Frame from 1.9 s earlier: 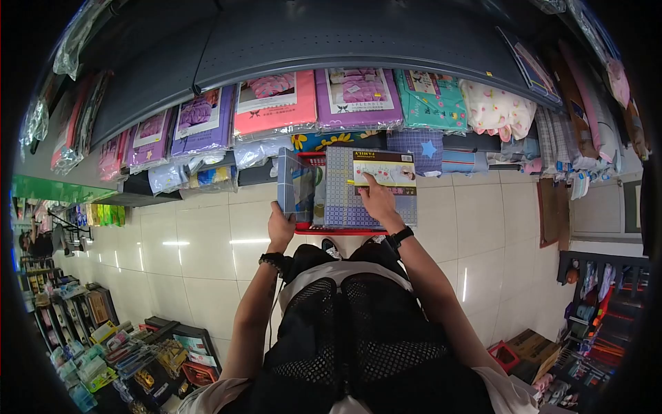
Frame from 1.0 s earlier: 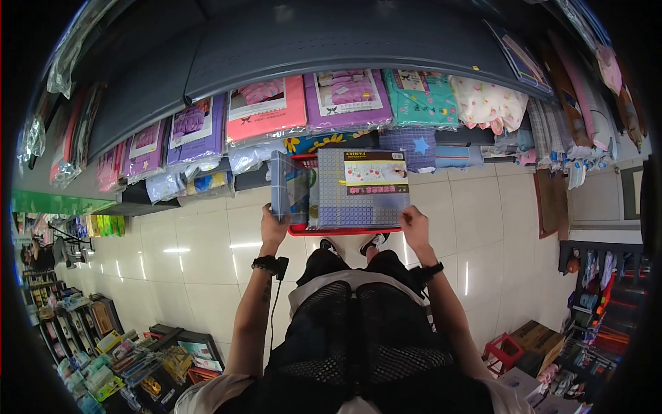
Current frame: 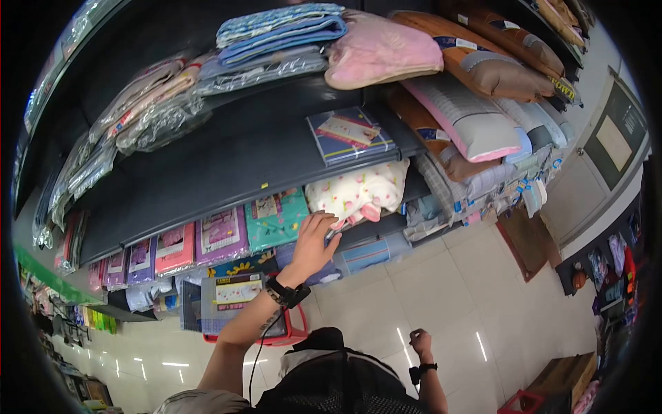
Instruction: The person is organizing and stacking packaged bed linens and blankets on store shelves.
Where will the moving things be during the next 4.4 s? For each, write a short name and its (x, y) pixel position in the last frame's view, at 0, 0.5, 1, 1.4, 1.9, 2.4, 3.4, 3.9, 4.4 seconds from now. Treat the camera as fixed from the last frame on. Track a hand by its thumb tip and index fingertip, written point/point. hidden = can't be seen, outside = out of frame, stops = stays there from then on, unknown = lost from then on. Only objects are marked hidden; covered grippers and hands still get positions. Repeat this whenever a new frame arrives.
navy plaid sheet pack with slanted pink label: (350, 135) (347, 136) (356, 160) (350, 271) (268, 365) (251, 342) (168, 311) (166, 295) (191, 300)
left hand: (338, 236)/(336, 221) (360, 159)/(352, 130) (361, 180)/(362, 164) (342, 300)/(332, 283) (273, 400)/(256, 399) (217, 395)/(189, 384) (148, 328)/(142, 320) (152, 303)/(147, 303) (181, 305)/(173, 302)
right hand: (411, 332)/(411, 335) (411, 349)/(412, 347) (412, 280)/(412, 281) (374, 275)/(370, 272) (288, 324)/(290, 334) (247, 317)/(236, 329) (213, 295)/(213, 299) (218, 316)/(216, 298) (220, 321)/(219, 301)

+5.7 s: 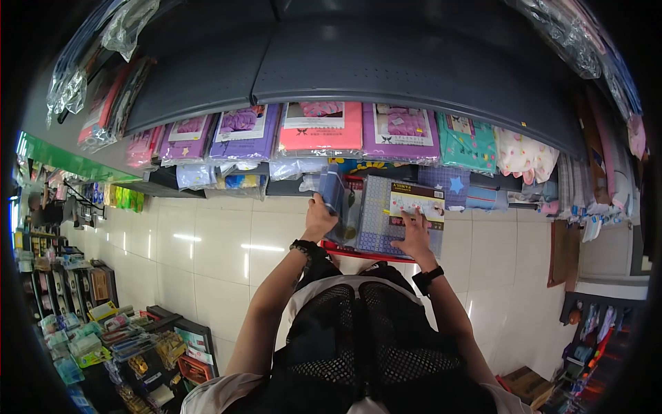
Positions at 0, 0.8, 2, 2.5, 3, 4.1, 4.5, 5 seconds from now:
grey patterned sheet pack with yellow-brown label: (401, 217) (401, 217) (401, 217) (401, 216) (399, 217) (420, 210) (411, 268) (318, 187)
left hand: (333, 213)/(319, 198) (333, 214)/(320, 201) (334, 214)/(319, 201) (337, 214)/(318, 198) (370, 218)/(360, 192) (380, 232)/(375, 196) (365, 259)/(377, 247) (277, 256)/(297, 235)
right hand: (394, 245)/(403, 212) (394, 245)/(403, 212) (393, 245)/(402, 212) (409, 236)/(423, 208) (425, 244)/(449, 227) (453, 241)/(448, 235) (457, 278)/(460, 256) (379, 298)/(384, 268)

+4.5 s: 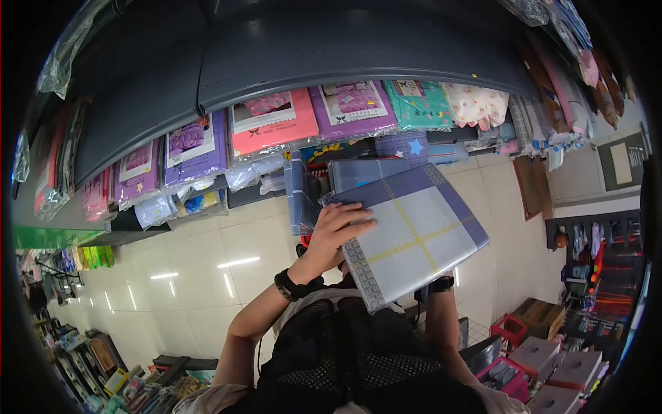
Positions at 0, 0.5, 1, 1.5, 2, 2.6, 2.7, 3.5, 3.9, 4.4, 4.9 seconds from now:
grey patterned sheet pack with yellow-brown label: (409, 236) (293, 179) (234, 225) (128, 181) (94, 139) (97, 136) (96, 136) (99, 124) stops
light blue sheet pack with blue-yellow label: (367, 173) (367, 173) (367, 173) (367, 173) (367, 173) (367, 173) (367, 173) (367, 173) (367, 173) (367, 173) (360, 190)
left hand: (362, 241)/(371, 225) (273, 266)/(285, 238) (246, 316)/(254, 285) (118, 254)/(122, 236) (77, 164)/(85, 162) (86, 160)/(68, 170) (85, 157)/(66, 163) (87, 154)/(75, 151) (117, 184)/(107, 189) (198, 281)/(201, 296) (206, 273)/(205, 280)
right hand: (451, 233)/(445, 212) (386, 274)/(381, 244) (289, 327)/(278, 294) (167, 267)/(160, 240) (204, 235)/(205, 216) (225, 227)/(229, 214) (228, 227)/(232, 214) (281, 243)/(283, 232) (351, 250)/(351, 250) (361, 221)/(360, 229) (364, 216)/(365, 223)

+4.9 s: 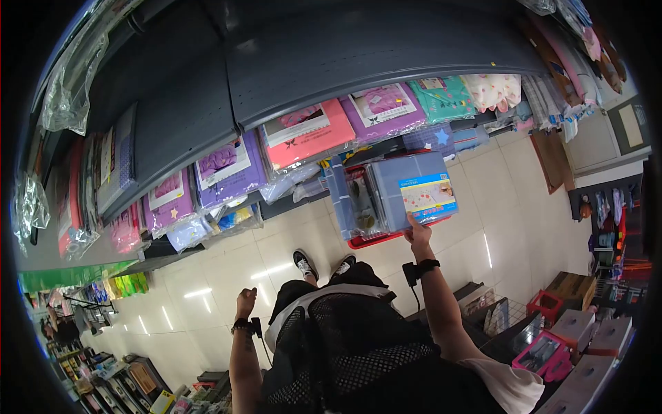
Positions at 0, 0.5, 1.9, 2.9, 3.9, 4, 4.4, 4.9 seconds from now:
light blue sheet pack with blue-yellow label: (414, 190) (422, 192) (151, 229) (103, 172) (106, 165) (107, 163) (109, 162) (113, 158)
left hand: (255, 289)/(254, 295) (256, 285)/(253, 289) (166, 294)/(162, 270) (108, 203)/(104, 205) (118, 200)/(102, 178) (115, 203)/(101, 180) (115, 202)/(100, 179) (106, 211)/(96, 186)
right hand: (409, 212)/(410, 219) (427, 216)/(422, 212) (183, 259)/(175, 225) (336, 238)/(334, 236) (336, 242)/(333, 242) (335, 243)/(332, 242) (333, 246)/(330, 245) (348, 254)/(346, 255)

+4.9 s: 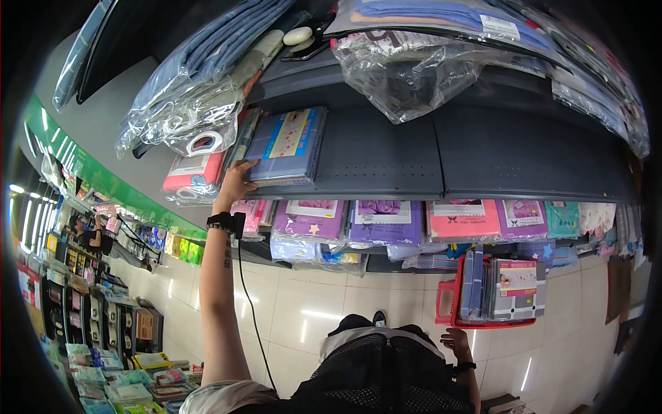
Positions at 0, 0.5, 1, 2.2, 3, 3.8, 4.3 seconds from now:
grey checked sheet pack with pink label: (515, 289) (515, 289) (515, 289) (521, 291) (508, 245) (362, 142) (360, 143)
left hand: (253, 188)/(257, 159) (258, 185)/(257, 160) (320, 242)/(314, 241) (430, 320)/(419, 318) (434, 299)/(437, 284) (315, 299)/(311, 291) (312, 254)/(311, 240)
right hand: (451, 329)/(446, 330) (463, 340)/(459, 337) (506, 314)/(502, 321) (503, 314)/(502, 317) (491, 318)/(498, 301) (382, 177)/(405, 147) (388, 237)/(396, 224)

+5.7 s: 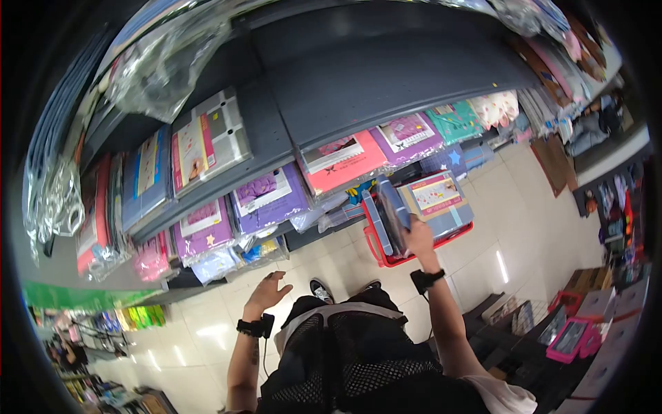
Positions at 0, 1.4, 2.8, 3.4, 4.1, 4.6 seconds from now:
navy plaid sheet pack with slanted pink label: (394, 215) (253, 237) (196, 141) stops
left hand: (292, 287)/(283, 273) (201, 272)/(209, 256) (187, 195)/(174, 179) (203, 176)/(185, 161) stops
right hand: (405, 229)/(411, 219) (331, 232)/(322, 199) (236, 162)/(243, 132) (239, 128)/(245, 122) (248, 133)/(250, 127) (249, 134)/(250, 128)

